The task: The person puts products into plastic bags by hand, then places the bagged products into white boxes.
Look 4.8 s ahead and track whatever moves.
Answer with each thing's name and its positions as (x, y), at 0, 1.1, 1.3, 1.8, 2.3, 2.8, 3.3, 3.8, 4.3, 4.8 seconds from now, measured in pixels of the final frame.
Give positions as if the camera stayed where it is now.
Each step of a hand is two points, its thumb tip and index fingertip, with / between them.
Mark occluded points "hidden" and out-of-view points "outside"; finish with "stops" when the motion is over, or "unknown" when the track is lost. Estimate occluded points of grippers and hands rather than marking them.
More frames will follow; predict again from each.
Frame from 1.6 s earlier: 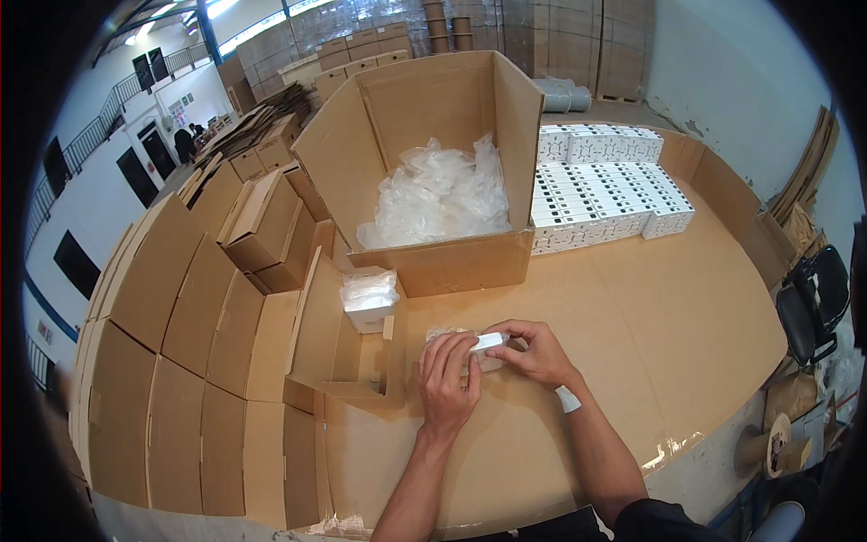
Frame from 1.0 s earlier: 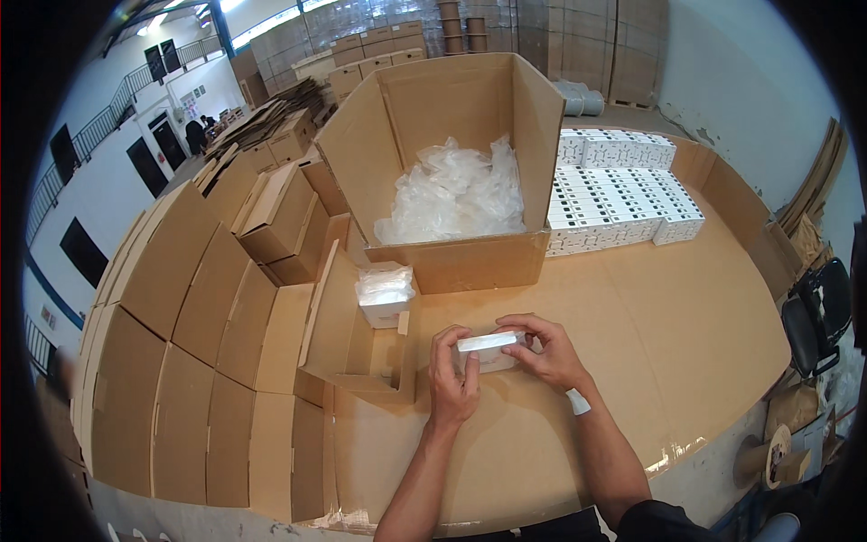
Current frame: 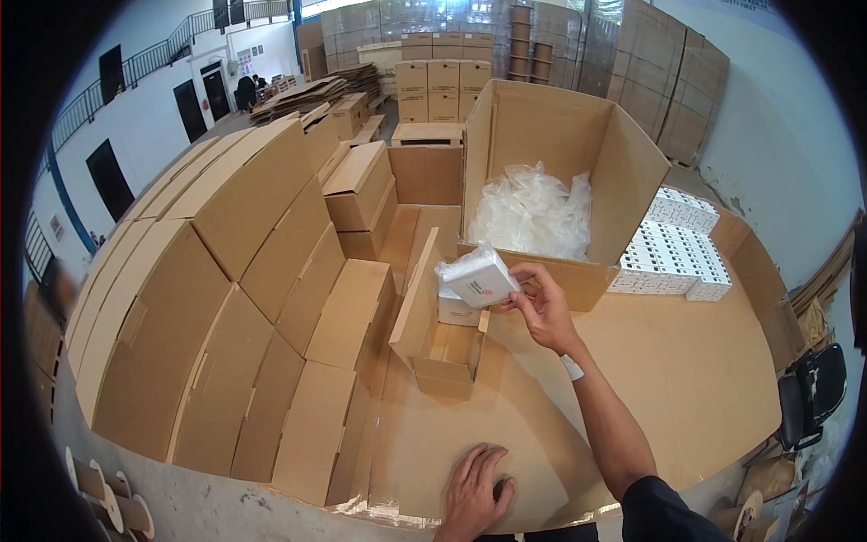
white product in clear plastic bag: (478, 279) (454, 315) (454, 315) (455, 307) stops
white square product with logo: hidden hidden hidden hidden hidden (663, 203) (658, 208) (664, 225) (656, 298) (577, 333)
left hand: (516, 479)/(506, 451) (515, 480)/(509, 455) (517, 478)/(512, 454) (546, 405)/(535, 376) (543, 389)/(538, 360) (540, 392)/(530, 364) (540, 391)/(529, 364) (540, 382)/(533, 358) (547, 359)/(545, 337) (534, 330)/(532, 322)
right hand: (516, 294)/(513, 269) (487, 313)/(474, 300) (484, 314)/(474, 303) (530, 334)/(532, 312) (651, 267)/(652, 257) (659, 224)/(659, 201) (662, 217)/(664, 203) (671, 236)/(675, 224) (657, 314)/(666, 299) (582, 346)/(590, 328)

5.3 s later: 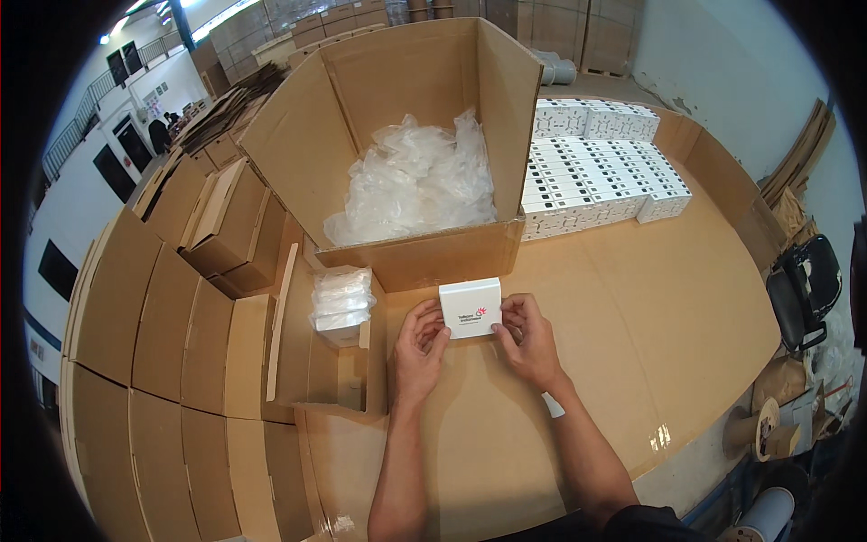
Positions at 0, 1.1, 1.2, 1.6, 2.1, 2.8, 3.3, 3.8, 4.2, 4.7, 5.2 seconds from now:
clear plastic bag: hidden hidden hidden (440, 196) (403, 142) (441, 338) (458, 367) (462, 371) (469, 367) (477, 355) (489, 349)
left hand: (449, 329)/(440, 305) (453, 187)/(453, 176) (454, 207)/(453, 190) (448, 215)/(445, 189) (431, 151)/(419, 138) (421, 332)/(418, 329) (430, 354)/(431, 352) (437, 350)/(427, 345) (437, 352)/(432, 346) (411, 355)/(420, 353) (464, 383)/(464, 364)
right hand: (500, 326)/(504, 306) (521, 323)/(523, 294) (519, 325)/(521, 296) (515, 325)/(515, 299) (513, 324)/(513, 300) (511, 346)/(513, 337) (483, 370)/(482, 361) (497, 382)/(502, 379) (500, 348)/(504, 353) (523, 319)/(522, 335) (542, 313)/(535, 328)

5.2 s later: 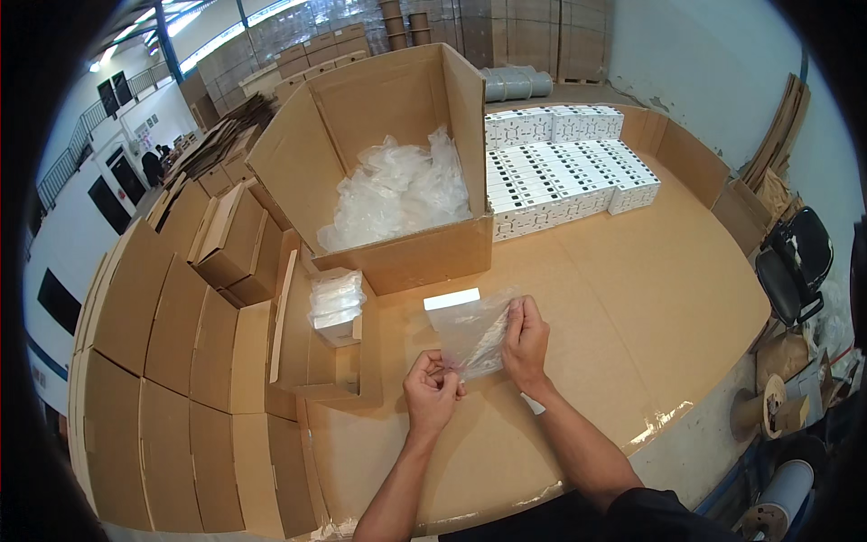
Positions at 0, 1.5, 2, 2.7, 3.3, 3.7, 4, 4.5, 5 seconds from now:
white square product with logo: (452, 306) (452, 306) (452, 306) (452, 306) (452, 306) (452, 306) (452, 306) (464, 296) (467, 288)
clear plastic bag: (474, 337) (459, 373) (460, 379) (462, 374) (462, 372) (462, 361) (454, 357) stops
left hand: (454, 372)/(453, 355) (454, 357)/(435, 350) (461, 363)/(440, 348) (468, 372)/(448, 344) (467, 370)/(442, 342) (472, 370)/(452, 348) (460, 361)/(439, 343) stops
right hand: (519, 299)/(515, 315) (468, 348)/(468, 338) (467, 360)/(463, 351) (463, 367)/(466, 348) (460, 346)/(463, 341) (476, 315)/(475, 312) (490, 301)/(486, 279) (487, 300)/(488, 283) (503, 296)/(511, 288)

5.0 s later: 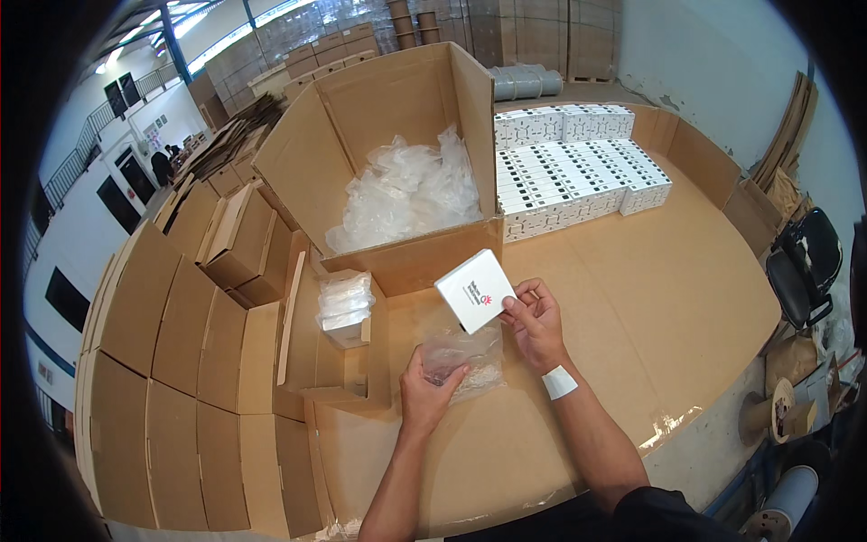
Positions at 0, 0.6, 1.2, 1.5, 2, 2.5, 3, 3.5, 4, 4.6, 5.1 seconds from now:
white square product with logo: (475, 291) (475, 316) (464, 334) (449, 331) (449, 345) (456, 362) (462, 356) (454, 358) stops
left hand: (471, 365)/(450, 345) (470, 365)/(449, 348) (447, 350)/(448, 349) (430, 346)/(437, 348) (413, 344)/(432, 342) (416, 344)/(431, 329) (415, 347)/(432, 332) (410, 348)/(423, 327) (439, 349)/(440, 345) (436, 346)/(425, 342) (437, 346)/(427, 343)
right hand: (512, 298)/(521, 290) (507, 302)/(514, 292) (488, 315)/(489, 302) (472, 345)/(468, 304) (472, 345)/(464, 311) (480, 335)/(471, 334) (484, 325)/(472, 299) (470, 351)/(463, 329) (472, 350)/(466, 339) (476, 337)/(473, 322) (473, 356)/(462, 344)

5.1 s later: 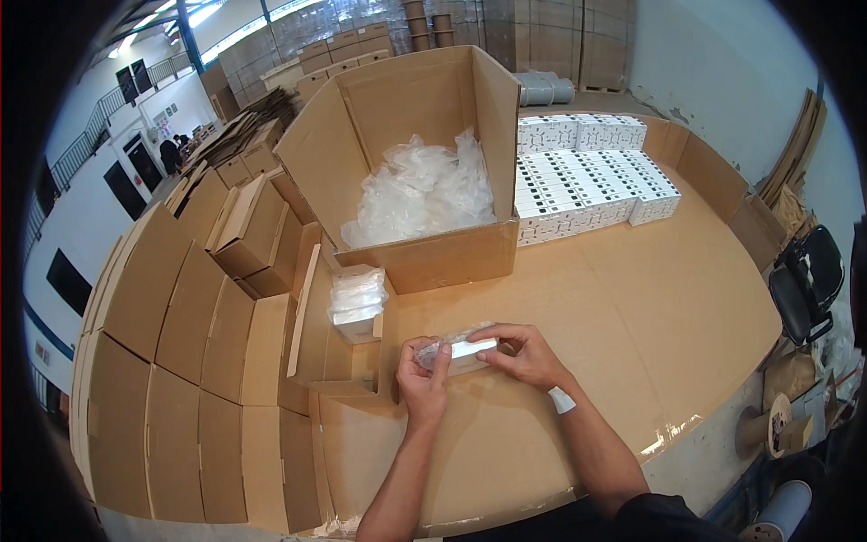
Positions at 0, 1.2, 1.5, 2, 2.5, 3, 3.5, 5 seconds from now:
white square product with logo: (467, 355) (476, 351) (468, 354) (441, 307) (353, 321) (356, 319) (353, 334) hidden
clear plastic bag: (462, 351) (473, 351) (468, 354) (438, 303) (350, 320) (354, 317) (353, 331) hidden
left hand: (449, 344)/(438, 341) (468, 363)/(469, 348) (467, 364)/(458, 345) (463, 441)/(433, 409) (460, 465)/(443, 443) (460, 462)/(445, 443) (457, 463)/(442, 445) (491, 371)/(483, 351)
right hand: (485, 356)/(474, 344) (486, 356)/(476, 339) (489, 355)/(479, 333) (485, 319)/(480, 293) (401, 318)/(394, 301) (407, 312)/(398, 293) (389, 324)/(378, 315) (600, 150)/(597, 126)

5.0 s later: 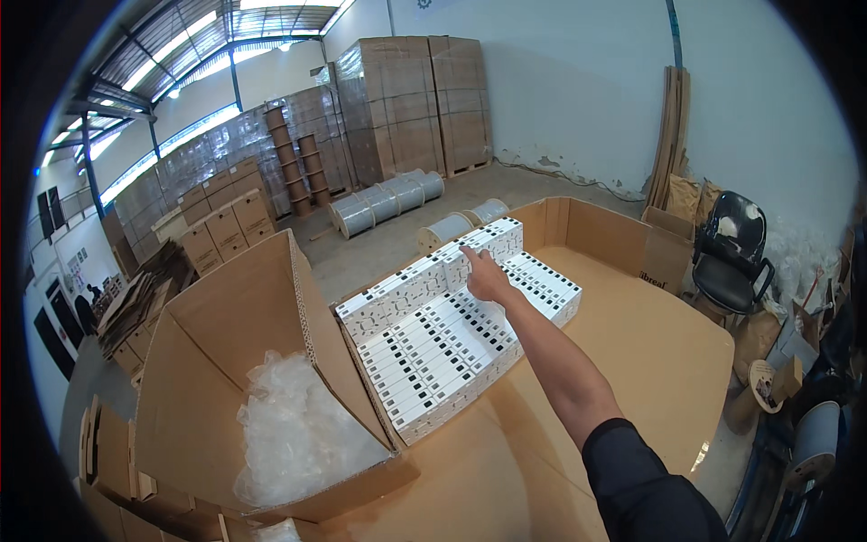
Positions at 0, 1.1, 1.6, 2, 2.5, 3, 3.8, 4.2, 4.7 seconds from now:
white square product with logo: (477, 245) (471, 295) (478, 434) (425, 513) (395, 527) (398, 531) stops
left hand: outside outside outside/(410, 533) (398, 537)/(388, 523) (391, 537)/(374, 521) (393, 540)/(377, 524) outside/(354, 536) (339, 431)/(333, 417) (374, 445)/(376, 421)
right hand: (475, 278)/(465, 251) (486, 297)/(485, 281) (486, 438)/(494, 417) (437, 514)/(440, 494) (430, 525)/(423, 507) (431, 526)/(421, 502) (444, 521)/(426, 500) (452, 513)/(440, 492) (445, 521)/(435, 501)

